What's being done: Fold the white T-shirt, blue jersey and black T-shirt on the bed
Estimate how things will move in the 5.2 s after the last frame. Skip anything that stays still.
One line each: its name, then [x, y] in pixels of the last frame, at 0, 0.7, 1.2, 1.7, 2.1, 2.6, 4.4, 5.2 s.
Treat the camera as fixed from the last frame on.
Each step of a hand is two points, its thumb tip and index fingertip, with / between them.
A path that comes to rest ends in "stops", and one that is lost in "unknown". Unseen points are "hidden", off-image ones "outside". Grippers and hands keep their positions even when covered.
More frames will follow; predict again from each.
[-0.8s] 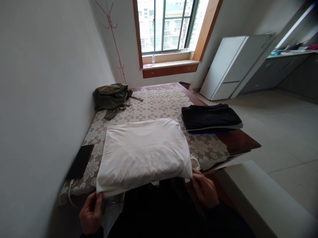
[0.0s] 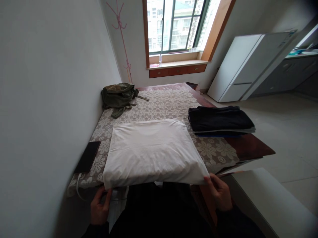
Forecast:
white T-shirt: [152, 151] [151, 150] [151, 150] [152, 152] [152, 151] [150, 150] [151, 166] [149, 142]
left hand: [111, 190]/[109, 190] [108, 185]/[104, 190] [105, 181]/[106, 186] [103, 181]/[98, 178] [103, 189]/[107, 183] [111, 191]/[113, 188] [82, 200]/[80, 203] [113, 129]/[112, 131]
right hand: [205, 178]/[204, 182] [202, 173]/[205, 173] [200, 168]/[198, 170] [203, 168]/[202, 167] [209, 177]/[203, 174] [198, 183]/[192, 179] [232, 181]/[228, 180] [182, 121]/[182, 123]

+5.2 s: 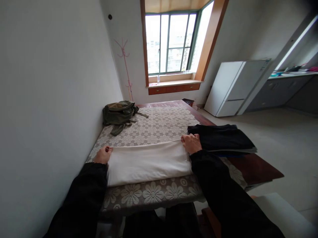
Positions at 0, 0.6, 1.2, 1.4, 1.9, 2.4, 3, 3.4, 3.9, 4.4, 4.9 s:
left hand: [111, 149]/[111, 151] [112, 150]/[111, 151] [109, 171]/[102, 160] [107, 181]/[103, 172] [111, 180]/[107, 173] [108, 178]/[101, 177] [149, 164]/[150, 153] [150, 162]/[149, 151] [150, 158]/[149, 147] [149, 159]/[148, 148] [139, 158]/[138, 149]
right hand: [182, 140]/[182, 142] [183, 138]/[182, 139] [191, 164]/[194, 167] [189, 167]/[194, 172] [189, 169]/[192, 171] [192, 168]/[195, 172] [152, 163]/[150, 153] [152, 161]/[152, 151] [151, 158]/[151, 148] [151, 159]/[152, 148] [159, 156]/[159, 147]

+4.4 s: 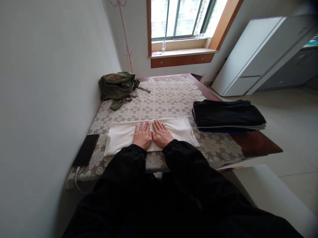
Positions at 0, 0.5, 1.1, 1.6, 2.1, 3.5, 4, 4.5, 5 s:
left hand: [151, 132]/[150, 123] [140, 132]/[140, 123] [122, 132]/[121, 124] [124, 134]/[122, 125] [131, 133]/[128, 124] unknown
right hand: [153, 132]/[153, 123] [160, 131]/[161, 122] [178, 128]/[179, 119] [177, 130]/[178, 121] [168, 131]/[168, 121] [164, 138]/[159, 128] [157, 142]/[157, 126] [155, 141]/[154, 128] [154, 146]/[151, 127]

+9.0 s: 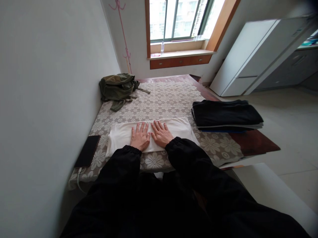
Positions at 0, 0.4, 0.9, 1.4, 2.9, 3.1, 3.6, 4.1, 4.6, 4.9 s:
left hand: [150, 134]/[148, 124] [150, 134]/[148, 125] [150, 133]/[148, 124] [151, 134]/[148, 124] [138, 133]/[137, 124] [133, 133]/[132, 125] [126, 133]/[124, 125] [119, 135]/[114, 128] [119, 148]/[105, 140] [115, 150]/[105, 140]
right hand: [152, 134]/[152, 124] [154, 133]/[155, 123] [153, 133]/[154, 123] [153, 133]/[153, 123] [165, 130]/[166, 121] [168, 130]/[169, 121] [176, 129]/[177, 120] stops

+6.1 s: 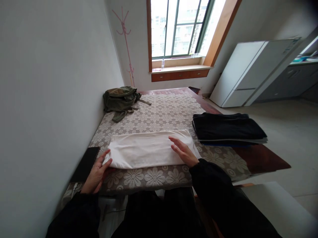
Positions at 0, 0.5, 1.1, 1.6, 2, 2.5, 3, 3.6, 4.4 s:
white T-shirt: [151, 149] [152, 147] [137, 150] [149, 149] [153, 153] [157, 153] [157, 152] [161, 152] [162, 153]
left hand: [113, 160]/[110, 150] [117, 159]/[115, 150] [100, 155]/[98, 142] [169, 173]/[177, 153] [168, 185]/[168, 174] [155, 179]/[155, 171] [160, 173]/[165, 171] [142, 178]/[140, 167] [143, 183]/[138, 170]
right hand: [171, 145]/[167, 138] [132, 148]/[131, 143] [108, 139]/[108, 139] unknown

